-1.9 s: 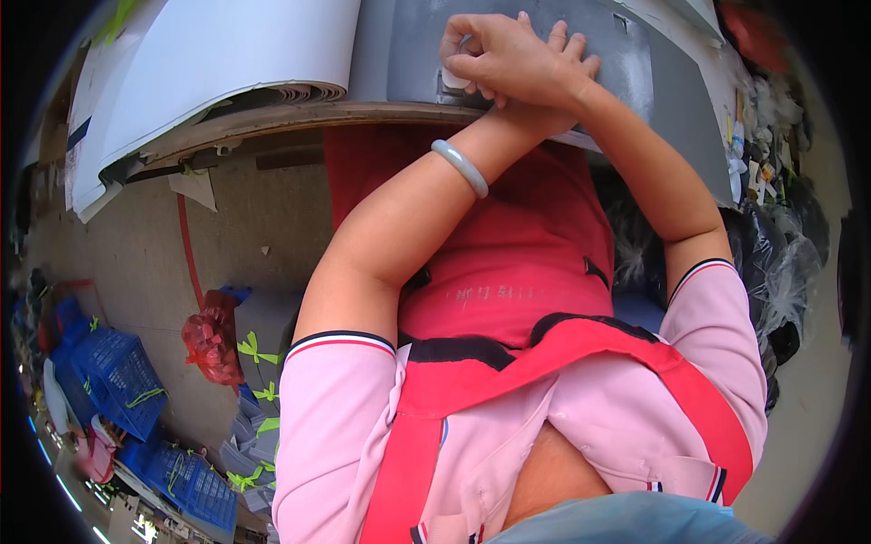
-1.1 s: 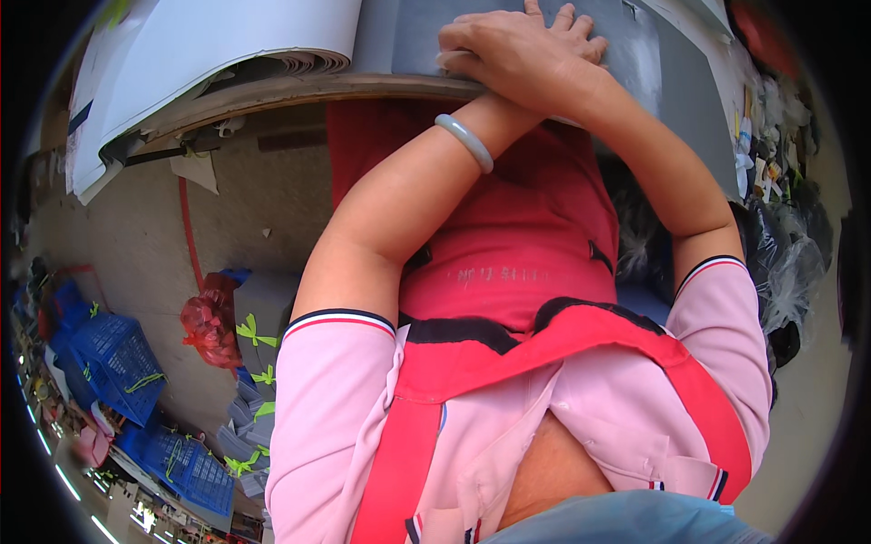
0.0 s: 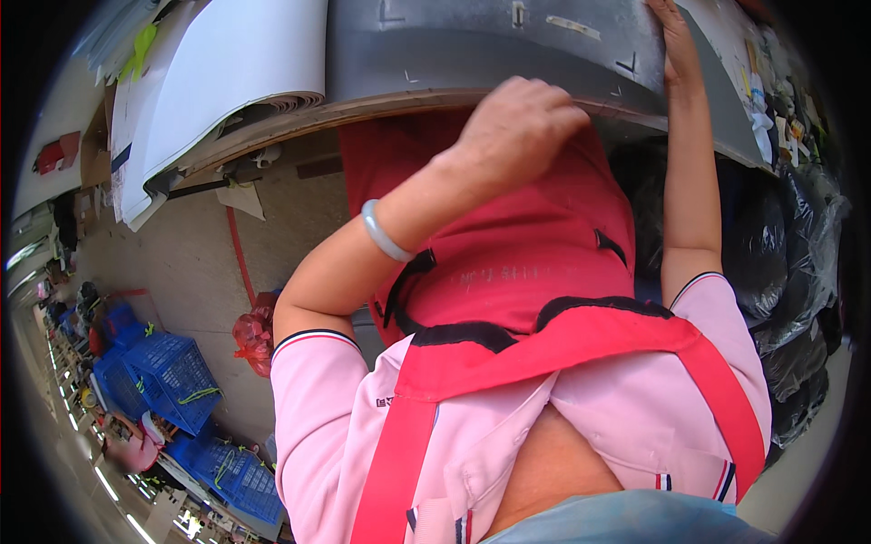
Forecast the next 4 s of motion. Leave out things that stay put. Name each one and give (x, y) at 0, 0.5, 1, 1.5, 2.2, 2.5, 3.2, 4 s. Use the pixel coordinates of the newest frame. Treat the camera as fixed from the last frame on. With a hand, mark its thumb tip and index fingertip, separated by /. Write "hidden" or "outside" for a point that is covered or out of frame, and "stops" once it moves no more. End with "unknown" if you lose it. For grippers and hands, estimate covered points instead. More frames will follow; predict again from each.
dark gray slotted template: (504, 11) (514, 26) (510, 32) (508, 36) (504, 41) (507, 43) (505, 46) (716, 85)
left hand: (566, 133)/(577, 120) (468, 79)/(468, 70) (465, 79)/(465, 66) (463, 79)/(465, 70) (463, 82)/(464, 78) (466, 78)/(464, 74) (462, 82)/(468, 74) (649, 89)/(651, 83)
right hand: outside outside outside outside outside outside outside (766, 68)/(753, 59)

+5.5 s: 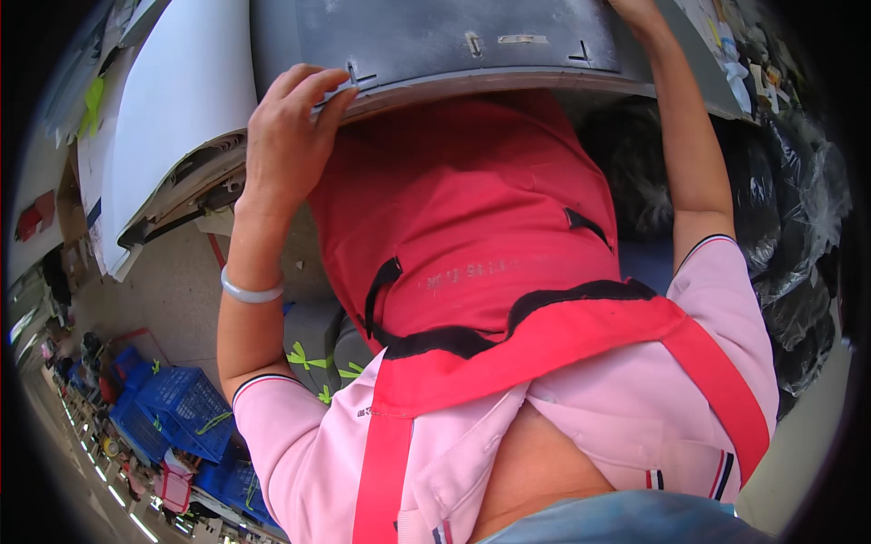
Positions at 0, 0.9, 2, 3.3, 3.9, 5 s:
dark gray slotted template: (456, 20) (441, 32) (436, 13) stops
white tailor's chalk: hidden hidden (593, 9) outside outside outside
left hand: (343, 92)/(337, 78) (359, 96)/(352, 86) (494, 25)/(488, 18) (490, 23)/outside (491, 30)/(496, 5) (497, 28)/(497, 4)
right hand: outside outside outside outside/(576, 2) outside outside

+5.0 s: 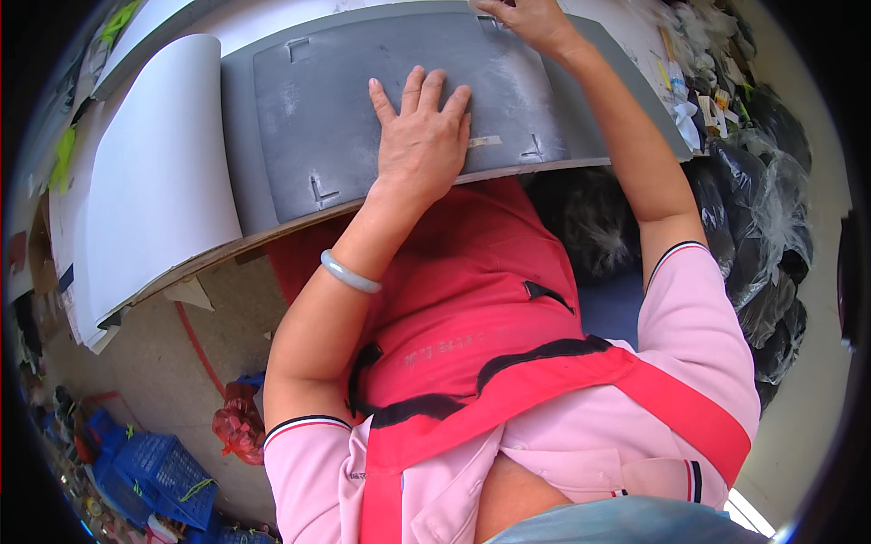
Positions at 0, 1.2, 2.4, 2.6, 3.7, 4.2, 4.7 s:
white tailor's chalk: (479, 7) (306, 44) (323, 184) (330, 180) (322, 188) (331, 40) (306, 44)
right hand: (475, 2)/(482, 3) (304, 35)/(308, 35) (338, 176)/(340, 157) (338, 164)/(336, 144) (336, 184)/(343, 169) (326, 34)/(324, 34) (307, 36)/(304, 41)

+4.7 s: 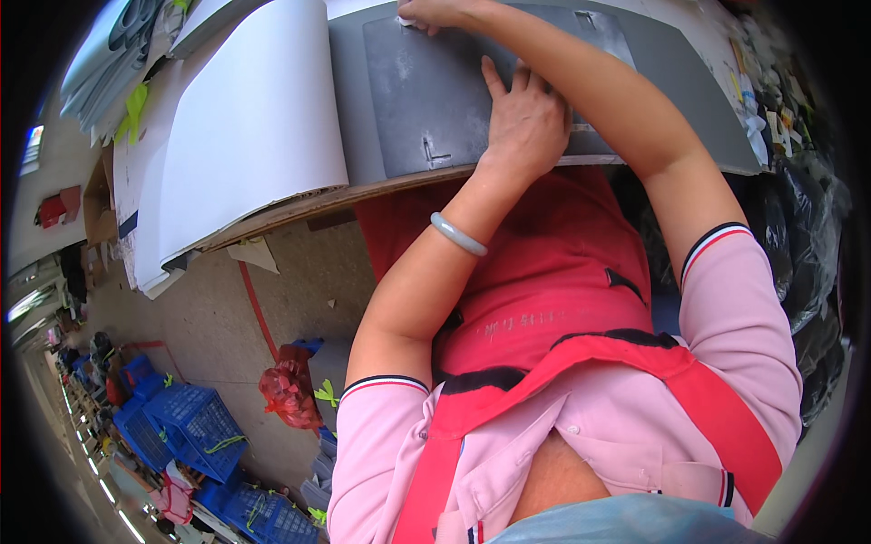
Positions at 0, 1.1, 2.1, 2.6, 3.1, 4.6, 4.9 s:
dark gray slotted template: (493, 82) (493, 82) (493, 82) (517, 74) (470, 74) (552, 46) (617, 22)
white tailor's chalk: (407, 20) (590, 21) (622, 33) (617, 44) hidden hidden (724, 56)
gray sheet with white backing: (357, 102) (357, 102) (357, 102) (357, 102) (357, 102) (372, 122) (314, 61)
right hand: (408, 12)/(405, 17) (589, 10)/(590, 13) (617, 31)/(625, 37) (618, 47)/(611, 49) (671, 55)/(668, 46) (711, 59)/(702, 41) (723, 62)/(710, 45)

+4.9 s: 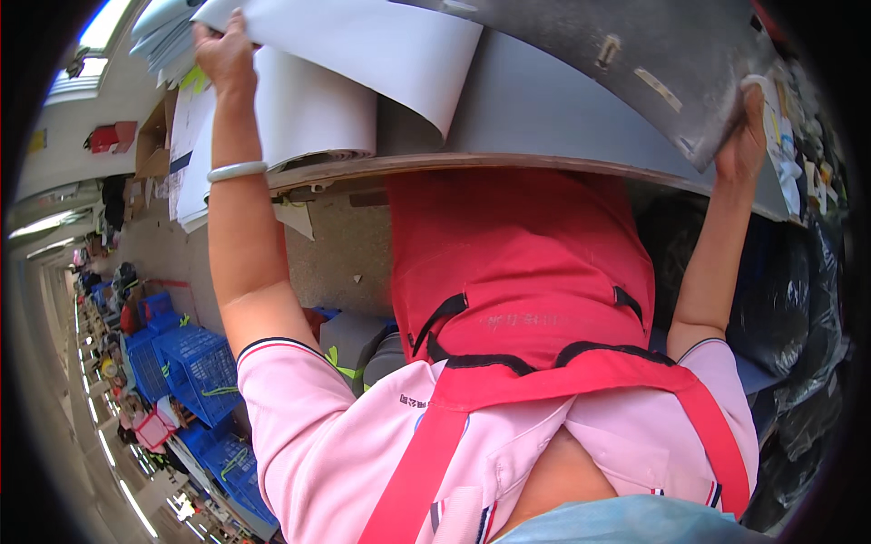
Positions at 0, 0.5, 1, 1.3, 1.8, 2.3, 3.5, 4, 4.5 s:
dark gray slotted template: (646, 41) (579, 35) (540, 86) (540, 88) (538, 101) (535, 106) (533, 94) (541, 93) (541, 93)
white tailor's chalk: (753, 84) (706, 66) hidden hidden hidden hidden hidden hidden (640, 150)
gray sheet with white backing: (374, 48) (302, 100) (313, 89) stops
left hand: (240, 13)/(218, 16) (207, 184)/(203, 190) (422, 128)/(418, 110) (470, 138)/(460, 113) (465, 149)/(462, 133) (468, 150)/(463, 137) (480, 148)/(473, 137) (584, 104)/(579, 100) unknown
right hand: (750, 89)/(741, 73) (703, 66)/(693, 57) (656, 67)/(663, 79) (647, 62)/(655, 71) (647, 66)/(657, 78) (651, 71)/(662, 84) (646, 72)/(654, 75) (669, 71)/(673, 84) (642, 150)/(648, 144)

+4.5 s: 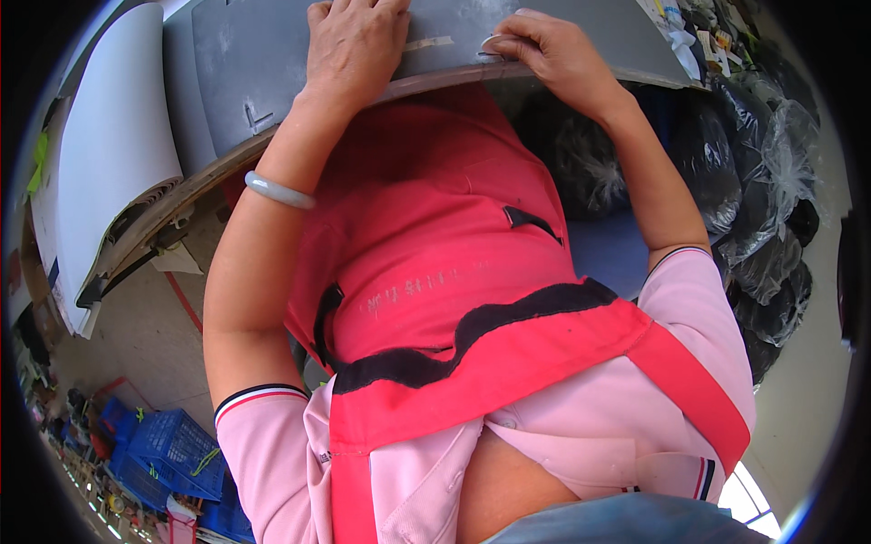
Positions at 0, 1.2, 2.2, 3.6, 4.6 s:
white tailor's chalk: (490, 45) outside outside outside (267, 104)
right hand: (493, 44)/(499, 36) outside outside outside (256, 93)/(266, 85)

